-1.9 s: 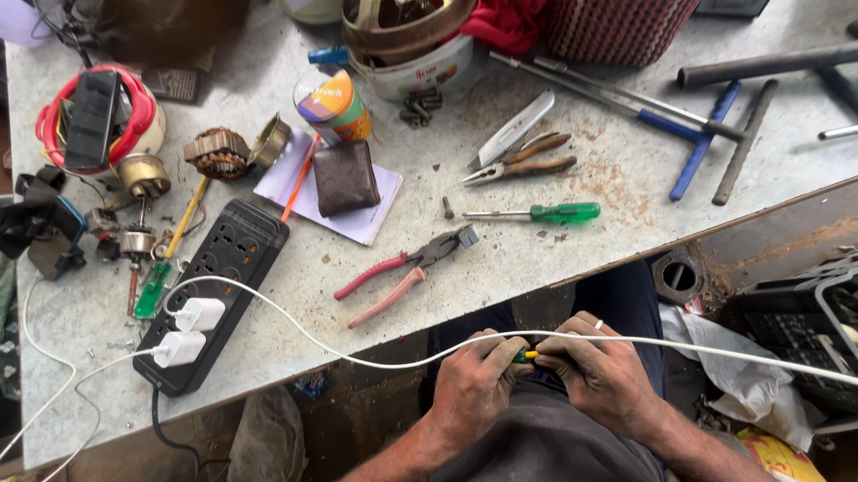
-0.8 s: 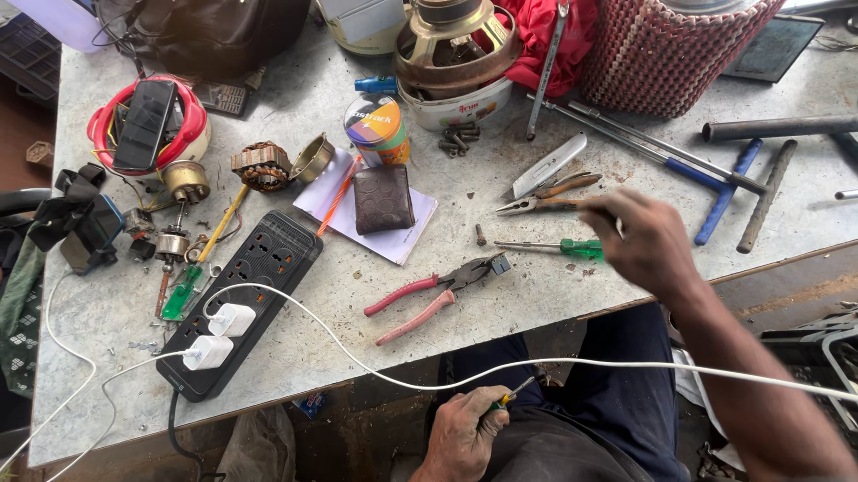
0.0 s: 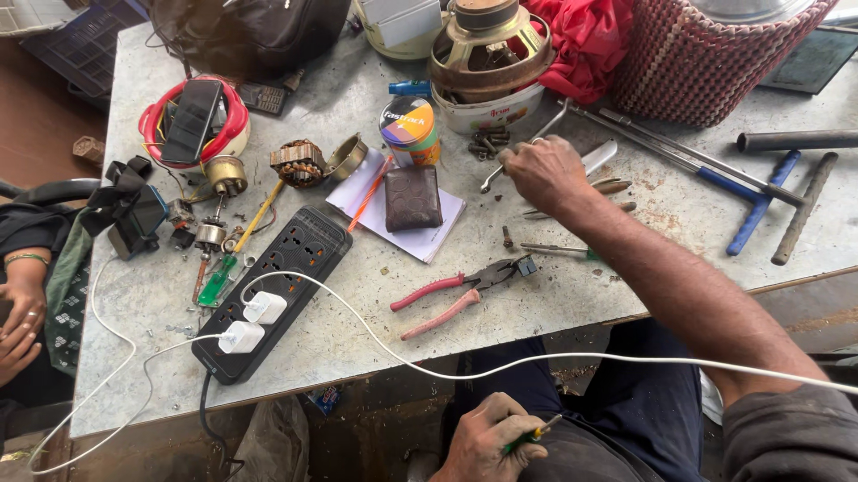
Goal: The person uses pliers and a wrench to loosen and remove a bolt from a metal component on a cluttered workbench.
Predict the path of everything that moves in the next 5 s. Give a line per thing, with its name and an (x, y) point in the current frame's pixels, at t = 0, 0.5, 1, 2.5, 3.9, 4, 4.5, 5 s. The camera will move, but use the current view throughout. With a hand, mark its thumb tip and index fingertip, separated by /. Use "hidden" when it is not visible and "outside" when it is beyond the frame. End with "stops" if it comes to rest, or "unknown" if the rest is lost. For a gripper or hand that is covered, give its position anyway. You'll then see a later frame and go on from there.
small green screwdriver with yellow collar: (535, 434) (575, 419) (588, 392) (580, 280) (531, 241) (524, 241) (507, 231) (502, 222)
silver offset ring wrench: (528, 141) (513, 154) stops
left hand: (550, 452)/(540, 427) (580, 426)/(587, 409) (580, 393)/(574, 388) (467, 320)/(427, 284) (466, 318)/(421, 300) (466, 317)/(420, 301) (465, 313)/(422, 298) (457, 313)/(418, 311)
right hand: (511, 164)/(516, 162) (565, 213)/(556, 185) (593, 401)/(604, 355) (585, 284)/(635, 253) (524, 242)/(554, 217) (536, 225)/(550, 210) (546, 213)/(531, 210) (560, 199)/(543, 202)

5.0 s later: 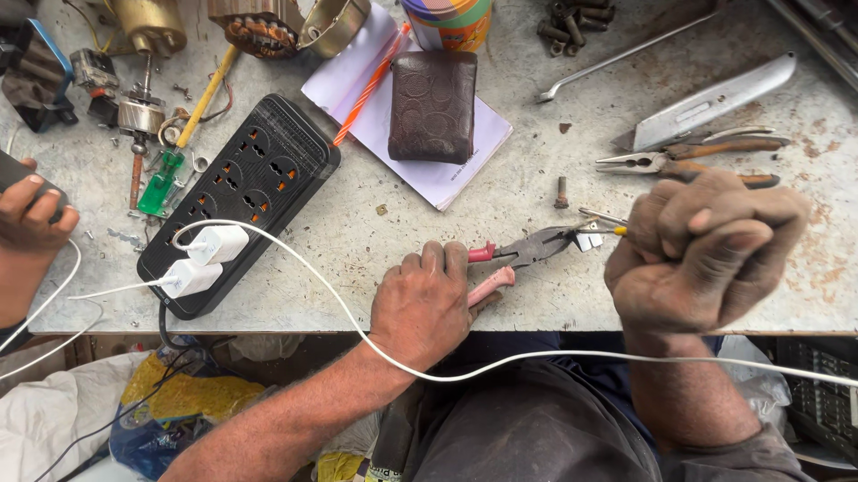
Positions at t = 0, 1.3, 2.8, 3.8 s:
small green screwdriver with yellow collar: (622, 230) (638, 249) (719, 304) (661, 282)
pliers with red and pink handles: (497, 262) (502, 269) (511, 275) (515, 272)
small gray metal component: (587, 237) (568, 236) (598, 304) (607, 288)
left hand: (495, 288)/(444, 273) (493, 287)/(446, 262) (516, 313)/(491, 249) (521, 301)/(486, 250)
right hand: (761, 241)/(711, 219) (570, 274)/(573, 237) (746, 275)/(755, 243) (837, 265)/(745, 253)

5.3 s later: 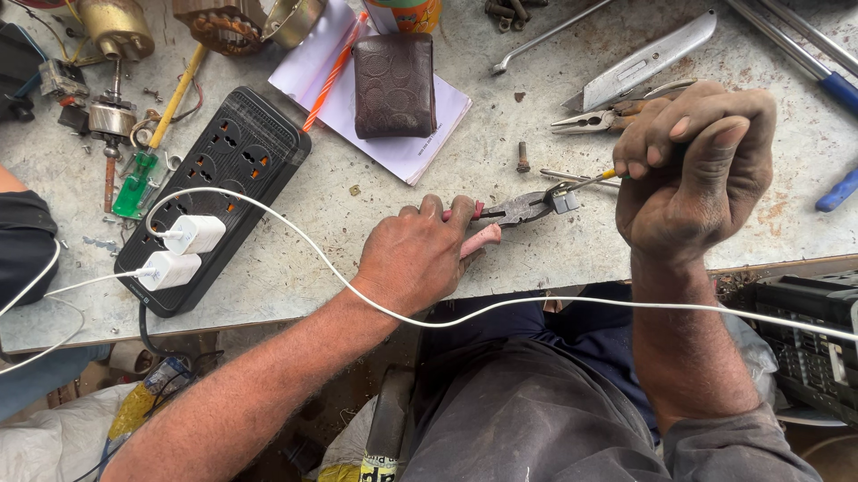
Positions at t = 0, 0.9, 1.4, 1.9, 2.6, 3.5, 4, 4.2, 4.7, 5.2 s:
small green screwdriver with yellow collar: (610, 174) (593, 150) (594, 156) (589, 146) (595, 159) (600, 168) (602, 163) (592, 155) (706, 197) (707, 272)
pliers with red and pink handles: (487, 221) (486, 222) (485, 223) (486, 222) (486, 226) (485, 228) (485, 228) (486, 222) (500, 237) (521, 257)
small gray metal component: (563, 199) (562, 193) (561, 195) (563, 193) (562, 197) (558, 200) (559, 199) (560, 192) (568, 201) (598, 218)
left hand: (486, 242)/(455, 204) (490, 237)/(450, 218) (470, 236)/(448, 219) (469, 239)/(450, 212) (469, 241)/(451, 217) (460, 241)/(445, 224) (457, 244)/(451, 212) (478, 237)/(450, 215) (461, 270)/(474, 227) (488, 292)/(506, 268)
right hand: (746, 131)/(695, 132) (723, 110)/(673, 121) (726, 122)/(673, 144) (709, 118)/(662, 132) (721, 131)/(679, 128) (716, 148)/(678, 155) (706, 139)/(686, 138) (717, 153)/(666, 150) (837, 159)/(817, 158) (773, 245)/(788, 229)

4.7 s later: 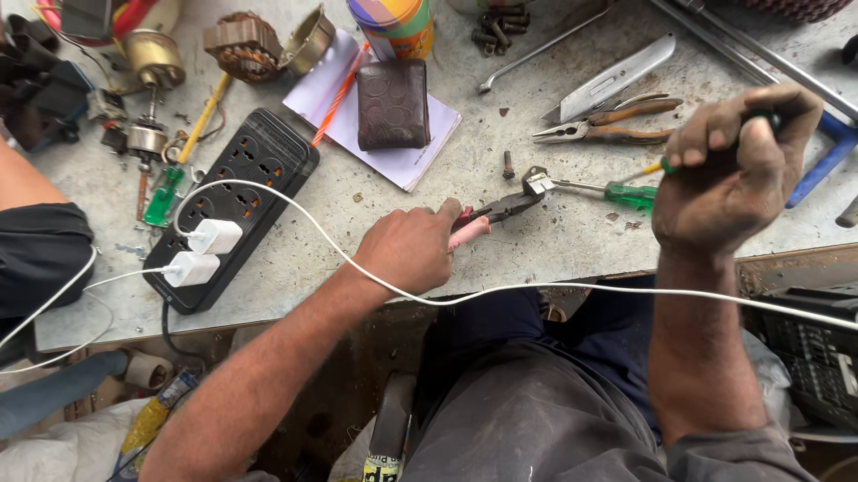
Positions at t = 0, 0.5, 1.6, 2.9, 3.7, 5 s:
small green screwdriver with yellow collar: (660, 167) (661, 234) hidden (634, 254) (628, 234) (596, 247)
pliers with red and pink handles: (476, 220) (495, 236) (492, 245) (493, 250) (470, 241) (468, 240)
small gray metal component: (538, 182) (564, 194) (566, 201) (592, 207) (568, 199) (554, 191)
left hand: (439, 252)/(452, 212) (465, 270)/(482, 248) (444, 287)/(469, 243) (454, 286)/(463, 225) (481, 264)/(441, 208) (484, 261)/(439, 227)
right hand: (771, 122)/(753, 123) (716, 204)/(729, 189) (572, 207)/(572, 195) (575, 233)/(609, 207) (576, 204)/(593, 199) (569, 198)/(581, 192)

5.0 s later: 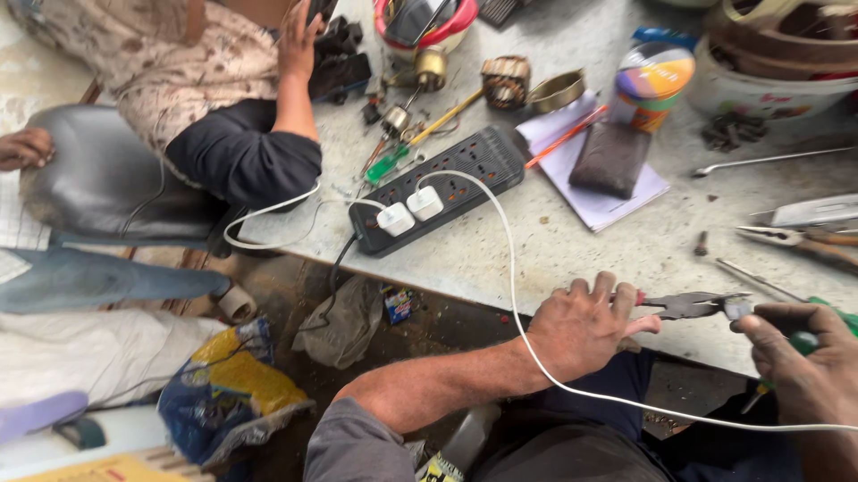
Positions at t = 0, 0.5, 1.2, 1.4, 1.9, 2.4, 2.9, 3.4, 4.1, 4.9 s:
small green screwdriver with yellow collar: (770, 380) (845, 336) (857, 289) (851, 288) (804, 290) (788, 286) (780, 274) (773, 261) (769, 253) (759, 246)
pliers with red and pink handles: (646, 311) (637, 312) (649, 305) (650, 306) (650, 308) (654, 301) (650, 299) (645, 294) stops
small gray metal component: (736, 309) (720, 311) (737, 308) (737, 309) (736, 308) (735, 305) (731, 300) (727, 292) stops
left hand: (656, 335)/(618, 290) (644, 345)/(610, 295) (655, 342)/(618, 294) (658, 338)/(617, 293) (660, 347)/(618, 296) (656, 324)/(620, 285) (665, 318)/(616, 286) (660, 309)/(609, 284) (654, 312)/(607, 283) (652, 311)/(600, 285)
right hand: (753, 320)/(766, 321) outside outside outside outside/(849, 271) (850, 242)/(820, 256) (852, 243)/(814, 245) (857, 235)/(818, 235) outside/(821, 225) (856, 219)/(819, 220)

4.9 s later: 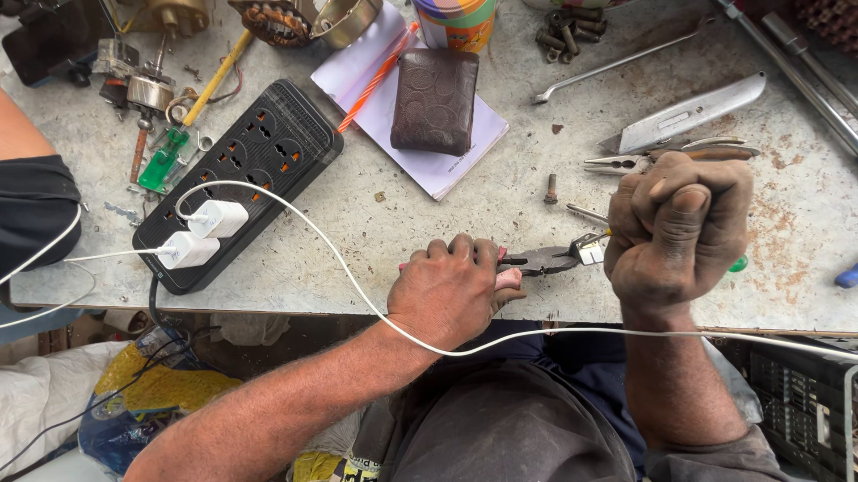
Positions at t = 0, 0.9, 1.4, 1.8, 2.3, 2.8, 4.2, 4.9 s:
small green screwdriver with yellow collar: (607, 232) (619, 255) (666, 271) (656, 269) (655, 260) (640, 264) (629, 223) (633, 240)
right hand: (702, 197)/(668, 190) (701, 238)/(661, 229) (802, 249)/(742, 240) (783, 239)/(726, 238) (791, 229)/(733, 227) (720, 223)/(688, 215) (774, 182)/(715, 193) (757, 205)/(697, 223)

